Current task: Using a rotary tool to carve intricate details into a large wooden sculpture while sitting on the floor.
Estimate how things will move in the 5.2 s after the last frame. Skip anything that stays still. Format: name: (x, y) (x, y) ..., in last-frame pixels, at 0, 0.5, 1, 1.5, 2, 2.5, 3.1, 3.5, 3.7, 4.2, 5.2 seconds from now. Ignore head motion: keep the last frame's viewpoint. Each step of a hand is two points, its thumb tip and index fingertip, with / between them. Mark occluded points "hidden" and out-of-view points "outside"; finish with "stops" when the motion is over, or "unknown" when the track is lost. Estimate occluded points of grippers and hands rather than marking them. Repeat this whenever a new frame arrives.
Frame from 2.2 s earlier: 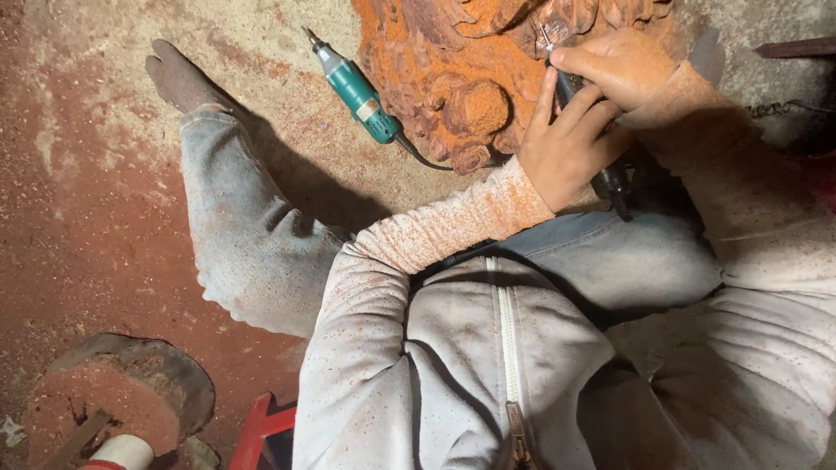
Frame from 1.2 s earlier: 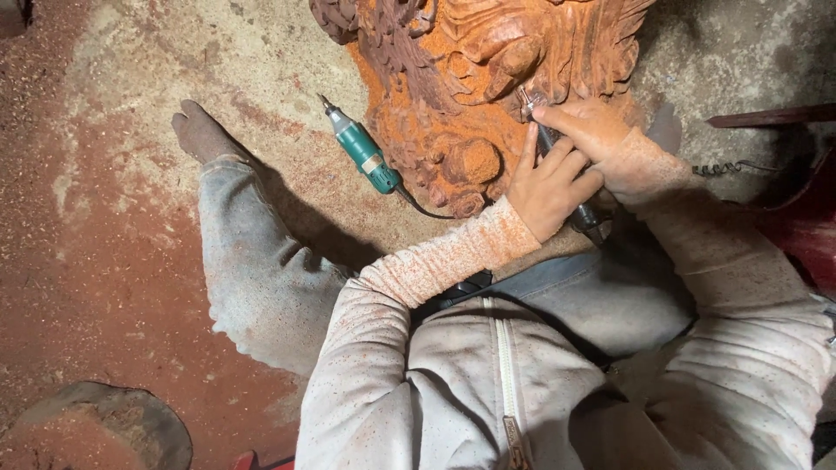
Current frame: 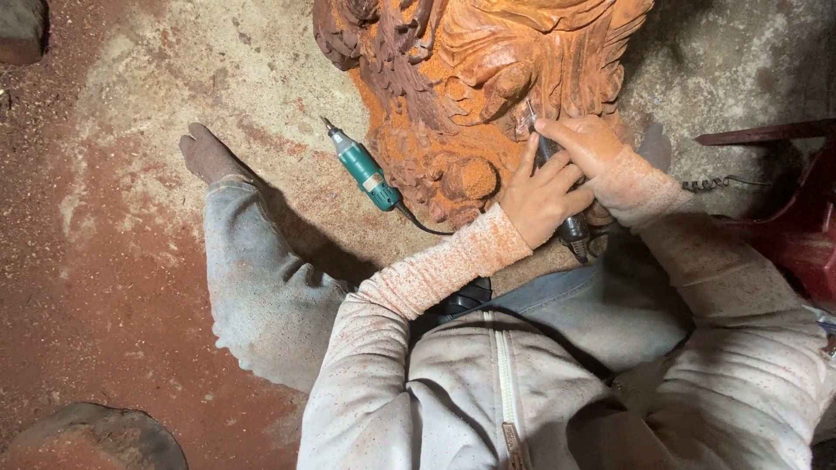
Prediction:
black rotary carving tool: (558, 187) (564, 198) (568, 204) (568, 201) (566, 202) (564, 196) (563, 195) (563, 194) (563, 200) stops
left hand: (593, 191)/(586, 193) (598, 204)/(592, 206) (608, 205)/(598, 209) (603, 205)/(597, 207) (602, 203)/(592, 207) (603, 199)/(593, 203) (603, 197)/(591, 203) (599, 197)/(591, 201) (597, 199)/(588, 207) stops
right hand: (551, 141)/(545, 146) (534, 129)/(542, 156) (549, 144)/(557, 164) (546, 140)/(555, 164) (536, 137)/(544, 167) (562, 172)/(538, 138) (536, 128)/(538, 153) (539, 124)/(541, 149) (536, 137)/(542, 160) (548, 158)/(542, 154) (536, 137)/(545, 161)

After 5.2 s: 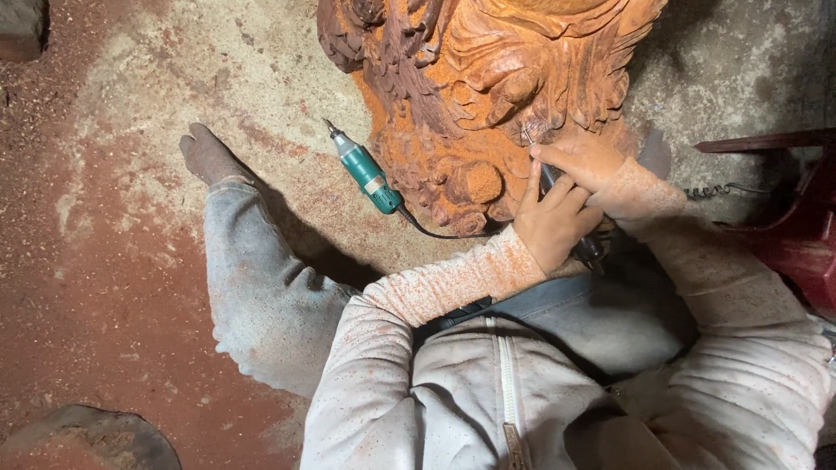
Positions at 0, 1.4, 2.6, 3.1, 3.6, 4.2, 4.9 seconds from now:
black rotary carving tool: (568, 209) (540, 240) (519, 226) stops
left hand: (599, 208)/(591, 212) (573, 267)/(561, 258) (548, 231)/(538, 235) stops
right hand: (539, 141)/(547, 165) (543, 176)/(538, 196) (516, 155)/(520, 172) (515, 151)/(526, 169) (523, 163)/(505, 163) (508, 146)/(525, 167) (521, 166)/(500, 161)

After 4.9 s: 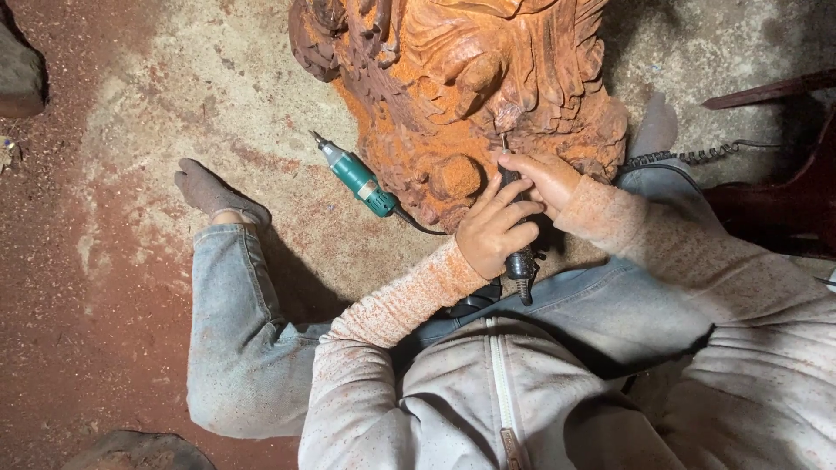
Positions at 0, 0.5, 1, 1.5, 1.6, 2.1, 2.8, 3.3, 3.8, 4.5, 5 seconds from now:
black rotary carving tool: (516, 222) (521, 221) (528, 211) (526, 209) (528, 209) (527, 210) (526, 210) (528, 205) stops
left hand: (547, 226)/(537, 227) (553, 225)/(542, 229) (560, 222)/(547, 225) stops
right hand: (508, 160)/(490, 156) (503, 153)/(508, 162) (527, 148)/(519, 152) (518, 147)/(508, 153) (527, 148)/(514, 156) (520, 151)/(509, 157) (512, 149)/(501, 157) (531, 146)/(517, 158) (530, 142)/(519, 154) (527, 140)/(515, 145) (523, 145)/(510, 155)

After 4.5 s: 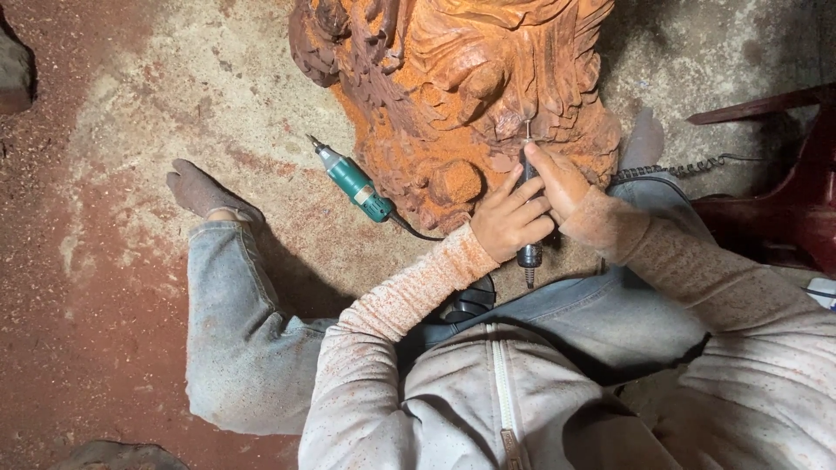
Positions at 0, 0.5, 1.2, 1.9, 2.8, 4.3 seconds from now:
right hand: (527, 147)/(515, 152) (524, 152)/(510, 161) (526, 152)/(515, 165) (512, 157)/(503, 170) (506, 156)/(499, 171) (505, 149)/(503, 172)

